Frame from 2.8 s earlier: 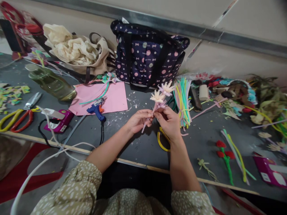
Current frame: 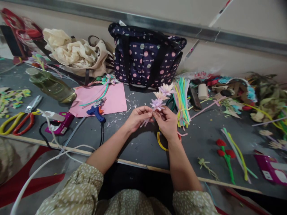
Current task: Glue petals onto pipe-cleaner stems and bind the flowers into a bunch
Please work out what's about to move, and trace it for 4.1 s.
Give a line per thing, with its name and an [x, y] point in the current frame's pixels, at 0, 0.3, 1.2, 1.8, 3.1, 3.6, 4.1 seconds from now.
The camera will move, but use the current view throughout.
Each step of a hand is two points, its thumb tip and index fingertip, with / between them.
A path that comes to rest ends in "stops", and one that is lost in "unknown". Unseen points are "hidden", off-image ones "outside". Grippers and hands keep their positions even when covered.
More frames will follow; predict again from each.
left hand: [153, 115]/[152, 113] [154, 116]/[153, 113] [153, 116]/[152, 118] [151, 118]/[150, 119] [151, 115]/[151, 114] [152, 113]/[152, 115] [152, 117]/[151, 117]

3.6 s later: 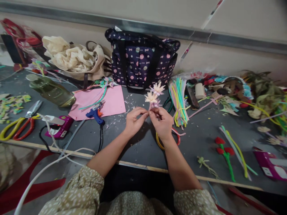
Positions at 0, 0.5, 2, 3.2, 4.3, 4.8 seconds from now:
bunch of pipe-cleaner flowers with pink binding stem: [152, 102] [151, 105] [149, 108] [154, 106] [152, 106] [142, 99]
left hand: [149, 114]/[149, 116] [150, 117]/[149, 117] [147, 119]/[148, 121] [150, 114]/[150, 116] [150, 115]/[149, 115] [143, 108]/[142, 109]
right hand: [150, 112]/[150, 113] [150, 114]/[151, 116] [148, 116]/[149, 116] [151, 112]/[151, 114] [151, 111]/[152, 113] [144, 116]/[143, 117]

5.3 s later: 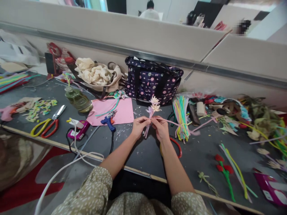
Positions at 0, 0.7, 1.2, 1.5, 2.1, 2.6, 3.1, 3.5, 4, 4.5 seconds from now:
bunch of pipe-cleaner flowers with pink binding stem: [152, 112] [152, 102] [156, 103] [158, 102] [158, 103] [157, 103] [155, 104] [156, 105] [156, 107] [155, 108]
left hand: [151, 121]/[150, 122] [152, 112]/[151, 114] [157, 112]/[155, 113] [156, 113]/[156, 113] [157, 111]/[156, 114] [156, 113]/[155, 114] [156, 115]/[155, 116] [157, 115]/[155, 116] [152, 124]/[151, 124] [154, 116]/[153, 111]
right hand: [152, 119]/[152, 119] [152, 109]/[153, 110] [157, 109]/[157, 111] [157, 109]/[156, 111] [158, 110]/[157, 113] [157, 110]/[158, 113] [156, 111]/[157, 113] [157, 110]/[157, 112] [158, 110]/[157, 113] [156, 112]/[155, 113]

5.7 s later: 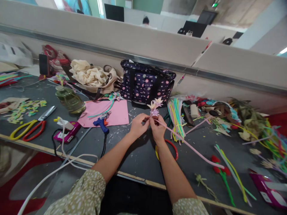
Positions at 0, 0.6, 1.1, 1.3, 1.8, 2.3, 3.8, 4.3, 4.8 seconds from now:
bunch of pipe-cleaner flowers with pink binding stem: [153, 112] [148, 115] [147, 114] [149, 114] [151, 113] [153, 115] [151, 115] [150, 112] [150, 113]
left hand: [150, 120]/[151, 120] [148, 117]/[145, 116] [146, 115]/[144, 114] [146, 115]/[146, 114] [151, 120]/[149, 119] [152, 120]/[150, 120] [152, 119]/[150, 120] [150, 117]/[147, 117] [150, 118]/[148, 117]

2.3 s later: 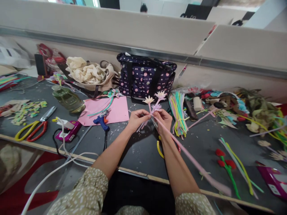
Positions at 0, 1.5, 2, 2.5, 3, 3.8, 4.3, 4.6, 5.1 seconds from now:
right hand: [154, 112]/[155, 113] [153, 113]/[153, 116] [151, 114]/[151, 113] [154, 112]/[154, 112] [165, 109]/[164, 110] [168, 109]/[164, 110] [166, 107]/[164, 111] [160, 108]/[159, 113] [165, 109]/[163, 110]

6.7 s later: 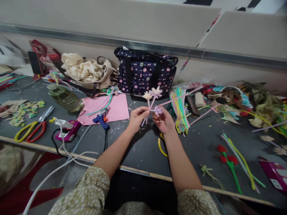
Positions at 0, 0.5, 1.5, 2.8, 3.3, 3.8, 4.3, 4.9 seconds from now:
bunch of pipe-cleaner flowers with pink binding stem: [150, 108] [152, 110] [148, 108] [155, 117] [154, 117] [154, 114] [152, 110] [149, 110]
left hand: [151, 112]/[149, 111] [152, 113]/[151, 112] [151, 112]/[149, 111] [155, 120]/[153, 120] [153, 121]/[153, 121] [154, 117]/[154, 118] [151, 113]/[150, 115] [151, 112]/[150, 113]
right hand: [160, 107]/[158, 109] [154, 111]/[156, 110] [152, 111]/[151, 112] [168, 107]/[170, 110] [166, 109]/[166, 110] [158, 109]/[158, 111] [152, 110]/[154, 112] [151, 111]/[150, 111]

